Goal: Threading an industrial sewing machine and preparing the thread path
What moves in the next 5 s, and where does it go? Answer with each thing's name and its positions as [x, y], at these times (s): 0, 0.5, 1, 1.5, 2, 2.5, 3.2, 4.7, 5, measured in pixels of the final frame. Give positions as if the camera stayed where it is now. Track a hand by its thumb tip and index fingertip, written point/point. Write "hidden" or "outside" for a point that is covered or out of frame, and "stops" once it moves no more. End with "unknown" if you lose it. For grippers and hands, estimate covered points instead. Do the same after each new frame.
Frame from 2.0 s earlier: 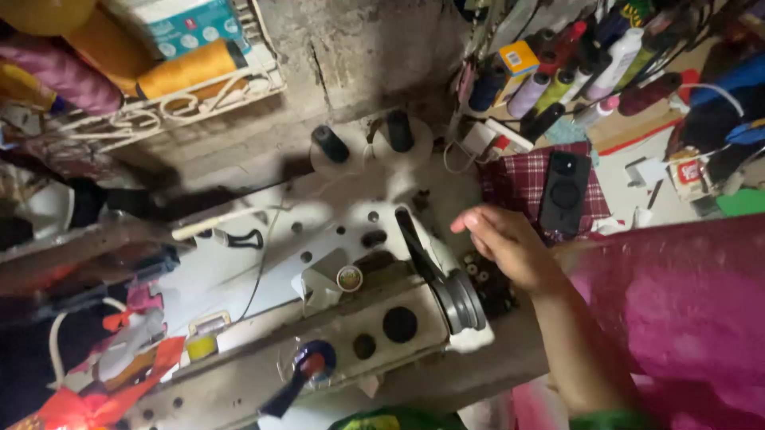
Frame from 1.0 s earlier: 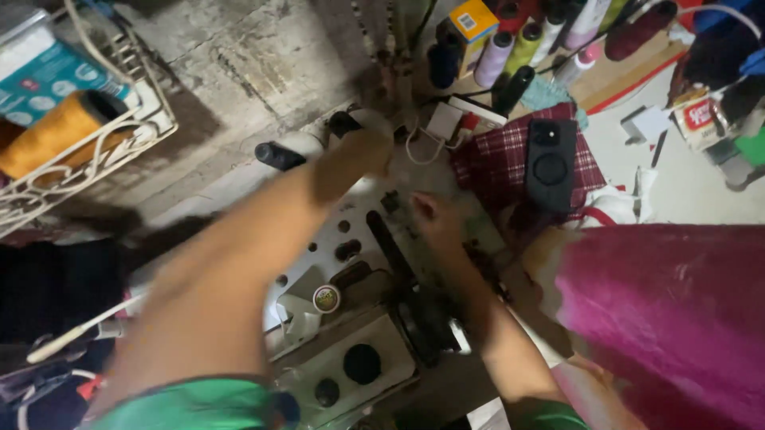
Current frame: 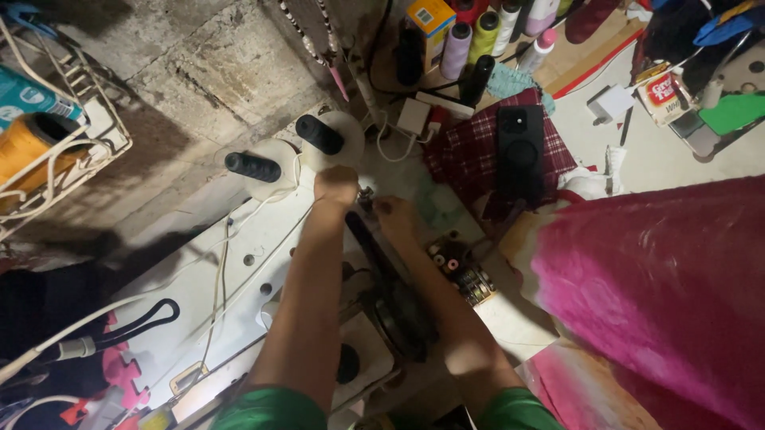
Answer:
thin dark sewing thread: [369, 199] [368, 198] [376, 206] [404, 196] [359, 206] [364, 200] [365, 196] [364, 197] [371, 200]
left hand: [353, 183]/[347, 186] [354, 180]/[351, 184] [373, 171]/[368, 166] [402, 208]/[393, 190] [357, 205]/[345, 198] [366, 199]/[367, 198] [354, 202]/[353, 196] [357, 202]/[353, 201] [358, 206]/[355, 194]
right hand: [372, 205]/[374, 203] [373, 205]/[377, 203] [379, 211]/[382, 210] [395, 189]/[398, 178] [357, 214]/[359, 199] [361, 205]/[366, 201] [374, 190]/[374, 195] [370, 194]/[376, 197] [377, 196]/[382, 198]

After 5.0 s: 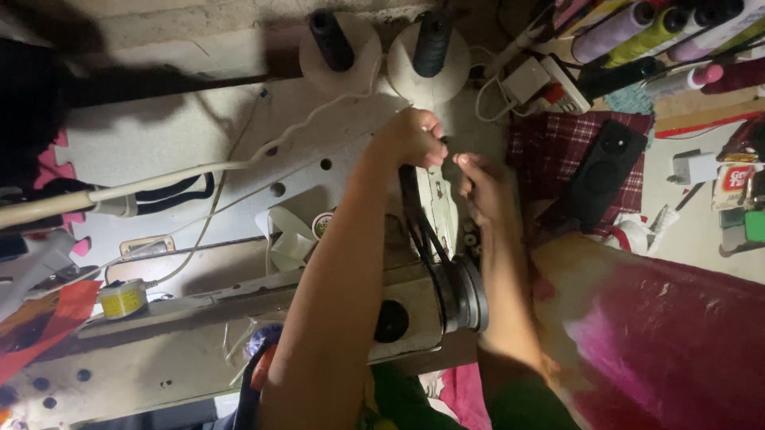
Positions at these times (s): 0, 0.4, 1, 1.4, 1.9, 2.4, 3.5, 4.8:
thin dark sewing thread: [451, 156] [452, 155] [440, 145] [439, 145] [436, 145] [436, 147] [436, 144] [445, 138]
left hand: [440, 157]/[439, 142] [453, 164]/[442, 140] [421, 144]/[426, 140] [421, 146]/[428, 144] [420, 146]/[426, 144] [424, 145]/[426, 141] [419, 147]/[427, 143] [435, 141]/[430, 138]
right hand: [459, 156]/[457, 159] [453, 156]/[454, 156] [451, 145]/[449, 147] [450, 147]/[448, 147] [448, 149]/[445, 147] [447, 148]/[444, 148] [447, 147]/[446, 147] [455, 151]/[455, 140]

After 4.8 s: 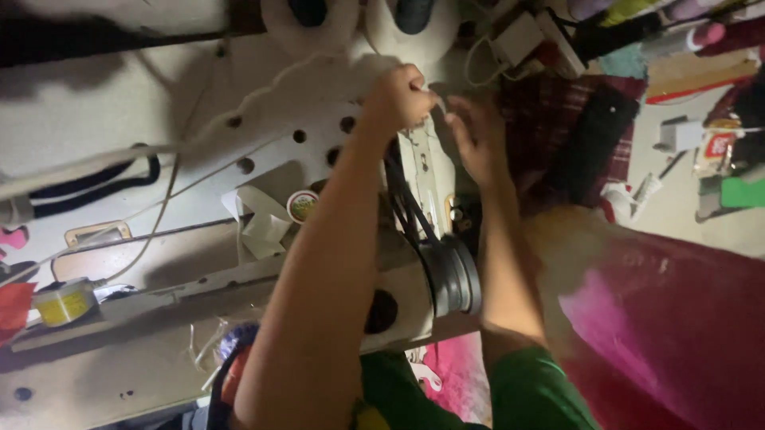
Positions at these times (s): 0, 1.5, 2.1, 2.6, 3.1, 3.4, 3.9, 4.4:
thin dark sewing thread: [438, 104] hidden hidden hidden hidden hidden [482, 258] [474, 280]
left hand: [426, 108]/[421, 104] [545, 289]/[523, 283] [486, 347]/[497, 325] [509, 387]/[503, 392] [482, 312]/[489, 304] [497, 382]/[496, 395] outside outside
right hand: [448, 119]/[448, 106] [611, 365]/[593, 350] [532, 359]/[534, 343] [520, 362]/[514, 354] outside [515, 403]/[512, 393] [485, 270]/[479, 254] [473, 288]/[469, 279]

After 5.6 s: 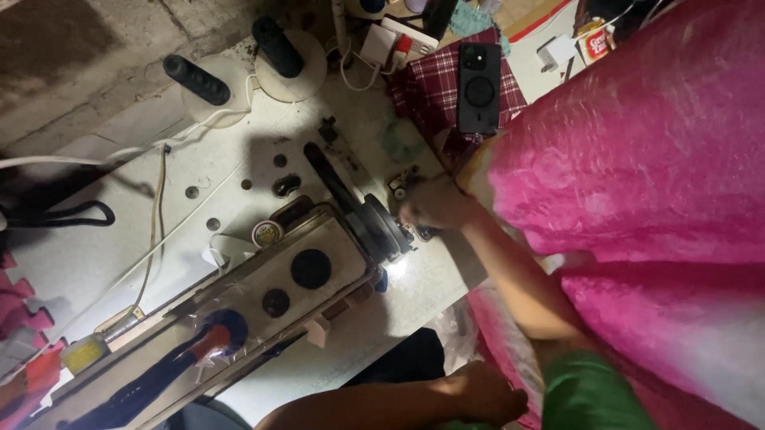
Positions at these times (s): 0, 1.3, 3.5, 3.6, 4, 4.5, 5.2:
left hand: [512, 404]/[501, 403] [497, 403]/[488, 400] [484, 355]/[490, 355] [484, 356]/[490, 355] [476, 346]/[484, 343] [480, 368]/[480, 366] [481, 379]/[480, 376]

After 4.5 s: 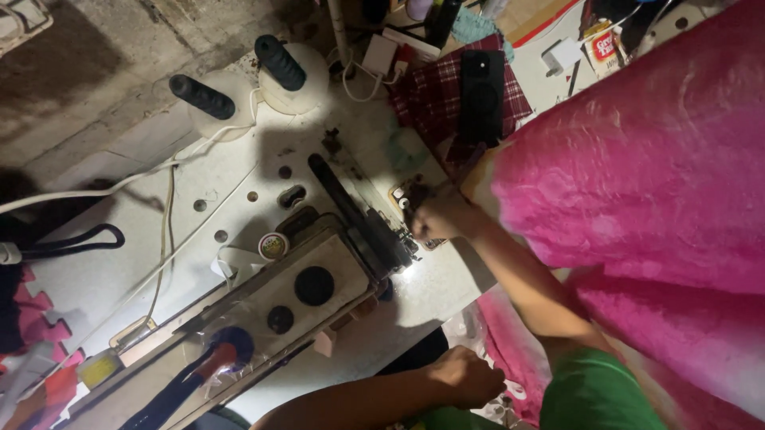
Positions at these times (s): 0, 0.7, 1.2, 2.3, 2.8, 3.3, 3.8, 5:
thin dark sewing thread: [415, 232] [407, 224] [421, 245] [416, 238] [433, 275] [423, 268] [409, 231] [405, 223]
left hand: [486, 381]/[485, 379] [487, 392]/[485, 389] [485, 393]/[482, 391] [477, 393]/[482, 391] [425, 258]/[430, 259] [452, 308]/[461, 317] [497, 403]/[495, 409] [444, 311]/[442, 315]
right hand: [418, 234]/[422, 237] [414, 228]/[415, 235] [417, 246]/[413, 248] [416, 243]/[413, 242] [444, 289]/[448, 292] [424, 257]/[422, 250] [421, 234]/[424, 238] [404, 231]/[412, 235]

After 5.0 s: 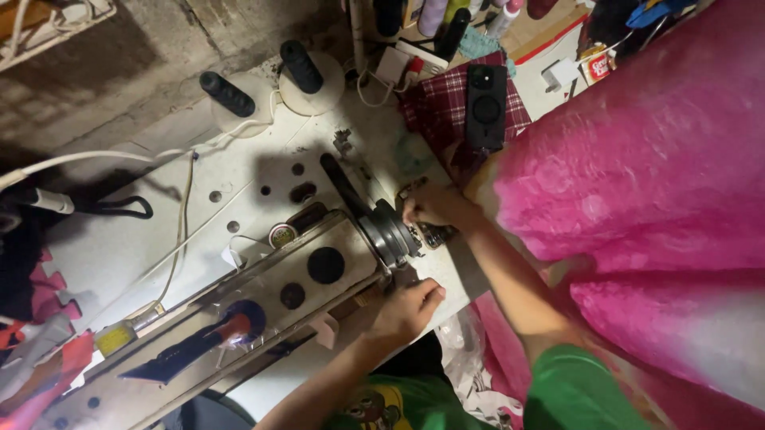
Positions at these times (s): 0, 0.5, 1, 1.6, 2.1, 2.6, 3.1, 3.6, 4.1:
thin dark sewing thread: [408, 217] [414, 228] [414, 234] [425, 243] [408, 223] [403, 221] [410, 227] hidden hidden
left hand: [442, 298]/[440, 303] [445, 304]/[442, 304] [446, 309]/[444, 311] [441, 312]/[440, 316] [448, 319]/[446, 322] [452, 328]/[450, 328] [450, 338]/[447, 337] [432, 366]/[431, 364] outside
right hand: [406, 224]/[413, 230] [417, 236]/[416, 235] [417, 236]/[413, 239] [421, 243]/[418, 243] [408, 227]/[419, 237] [408, 226]/[420, 231] [406, 232]/[414, 238] [417, 267]/[406, 236] [386, 324]/[391, 320]

